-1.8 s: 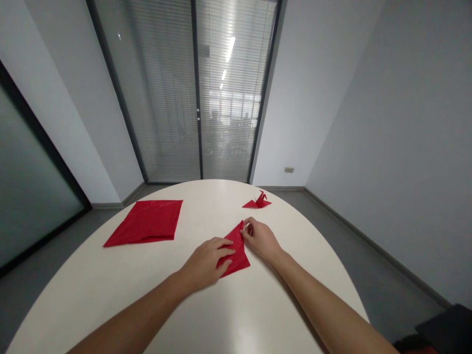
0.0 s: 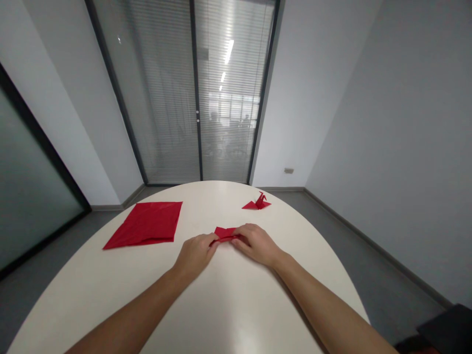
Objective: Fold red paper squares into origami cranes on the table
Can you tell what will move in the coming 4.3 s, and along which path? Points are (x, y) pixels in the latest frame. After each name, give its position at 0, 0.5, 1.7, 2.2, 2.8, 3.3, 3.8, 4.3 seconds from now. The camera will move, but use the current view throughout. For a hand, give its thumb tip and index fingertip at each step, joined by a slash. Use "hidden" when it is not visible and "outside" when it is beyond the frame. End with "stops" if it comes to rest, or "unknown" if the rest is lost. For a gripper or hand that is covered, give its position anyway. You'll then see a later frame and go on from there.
partly folded red origami paper: (225, 234) (226, 234) (228, 243) (227, 241) (224, 236) stops
left hand: (216, 242)/(218, 242) (215, 233)/(215, 232) (221, 252)/(228, 238) (222, 253)/(226, 245) (220, 248)/(222, 249) (218, 246)/(221, 244) (216, 247)/(221, 243) (217, 248)/(226, 247)
right hand: (234, 240)/(231, 238) (236, 232)/(235, 227) (234, 242)/(226, 232) (234, 243)/(227, 232) (233, 248)/(228, 245) (233, 245)/(231, 244) (234, 239)/(234, 241) (235, 239)/(229, 238)

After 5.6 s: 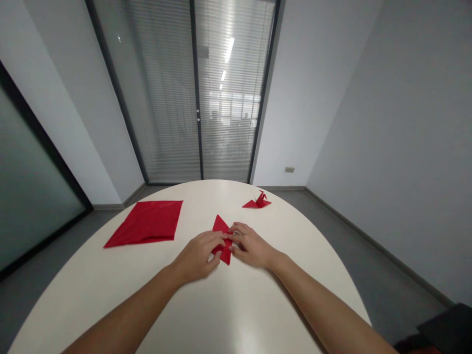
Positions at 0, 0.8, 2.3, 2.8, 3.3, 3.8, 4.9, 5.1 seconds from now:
left hand: (217, 255)/(228, 250) (219, 251)/(224, 237) (217, 243)/(222, 239) (221, 252)/(223, 240) (220, 250)/(223, 240) (221, 248)/(224, 228) (212, 241)/(218, 228) (212, 241)/(218, 230)
right hand: (232, 248)/(223, 239) (231, 246)/(229, 245) (233, 255)/(225, 251) (231, 250)/(226, 250) (230, 252)/(224, 249) (227, 247)/(222, 228) (237, 241)/(235, 241) (236, 237)/(234, 237)

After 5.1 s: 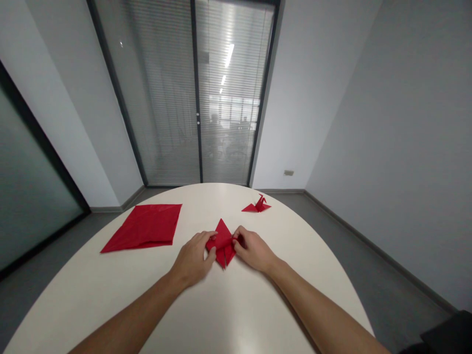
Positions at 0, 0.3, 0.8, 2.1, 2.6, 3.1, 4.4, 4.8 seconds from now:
partly folded red origami paper: (223, 244) (223, 246) (223, 250) (228, 251) (229, 254) (230, 258) (230, 255) (225, 257)
left hand: (212, 247)/(218, 235) (214, 245)/(217, 237) (211, 242)/(215, 242) (214, 237)/(220, 240) (214, 237)/(219, 236) (219, 246)/(222, 244) (217, 247)/(220, 239) (215, 245)/(220, 239)

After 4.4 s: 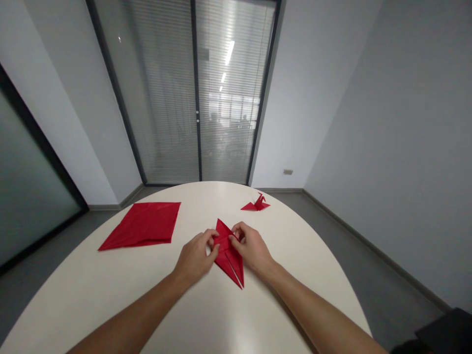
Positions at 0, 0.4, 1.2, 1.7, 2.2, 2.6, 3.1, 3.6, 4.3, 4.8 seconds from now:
partly folded red origami paper: (228, 253) (223, 255) (224, 253) (226, 252) (227, 245) (228, 242) (226, 243) stops
left hand: (215, 245)/(218, 237) (213, 243)/(219, 237) (224, 256)/(230, 249) (225, 262)/(234, 249) (223, 259)/(233, 250) (221, 254)/(228, 250) (220, 252)/(224, 251) (213, 247)/(218, 248) (210, 250)/(220, 249) (221, 257)/(227, 260)
right hand: (233, 238)/(231, 235) (231, 236)/(226, 238) (233, 239)/(230, 232) (232, 245)/(226, 232) (234, 243)/(232, 228) (229, 251)/(229, 231) (228, 254)/(227, 232) (233, 242)/(227, 238) (236, 241)/(232, 243) (231, 248)/(226, 244)

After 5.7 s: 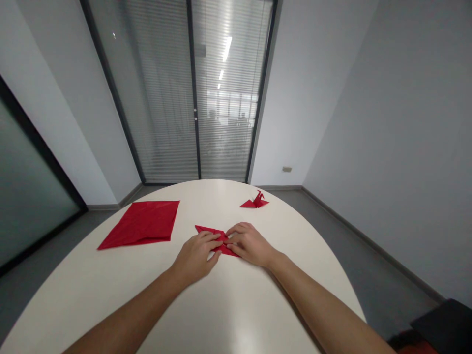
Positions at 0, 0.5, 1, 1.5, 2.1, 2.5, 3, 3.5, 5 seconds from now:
left hand: (219, 250)/(225, 244) (217, 246)/(220, 241) (215, 244)/(219, 238) (215, 242)/(219, 242) (209, 240)/(216, 237) (209, 243)/(219, 242) (214, 242)/(221, 238) (219, 250)/(221, 234) (209, 239)/(215, 236)
right hand: (228, 246)/(222, 246) (231, 243)/(228, 244) (223, 255)/(222, 234) (229, 240)/(227, 243) (233, 240)/(226, 240) (236, 241)/(230, 243) (219, 261)/(217, 237) (224, 253)/(221, 233) (237, 243)/(223, 240)

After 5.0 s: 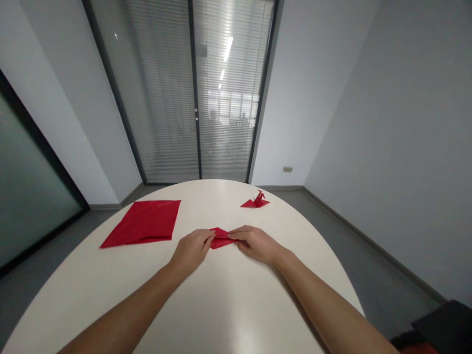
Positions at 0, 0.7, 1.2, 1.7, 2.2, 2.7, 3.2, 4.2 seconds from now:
left hand: (211, 237)/(216, 235) (209, 241)/(218, 234) (214, 238)/(219, 237) (212, 232)/(213, 234) (210, 233)/(208, 242) (219, 245)/(226, 235) (221, 249)/(229, 243) (214, 238)/(218, 241)
right hand: (238, 242)/(224, 239) (240, 237)/(229, 235) (236, 240)/(228, 235) (236, 238)/(224, 235) (233, 240)/(227, 239) (234, 235)/(229, 229) (233, 238)/(227, 231) (233, 242)/(223, 240)

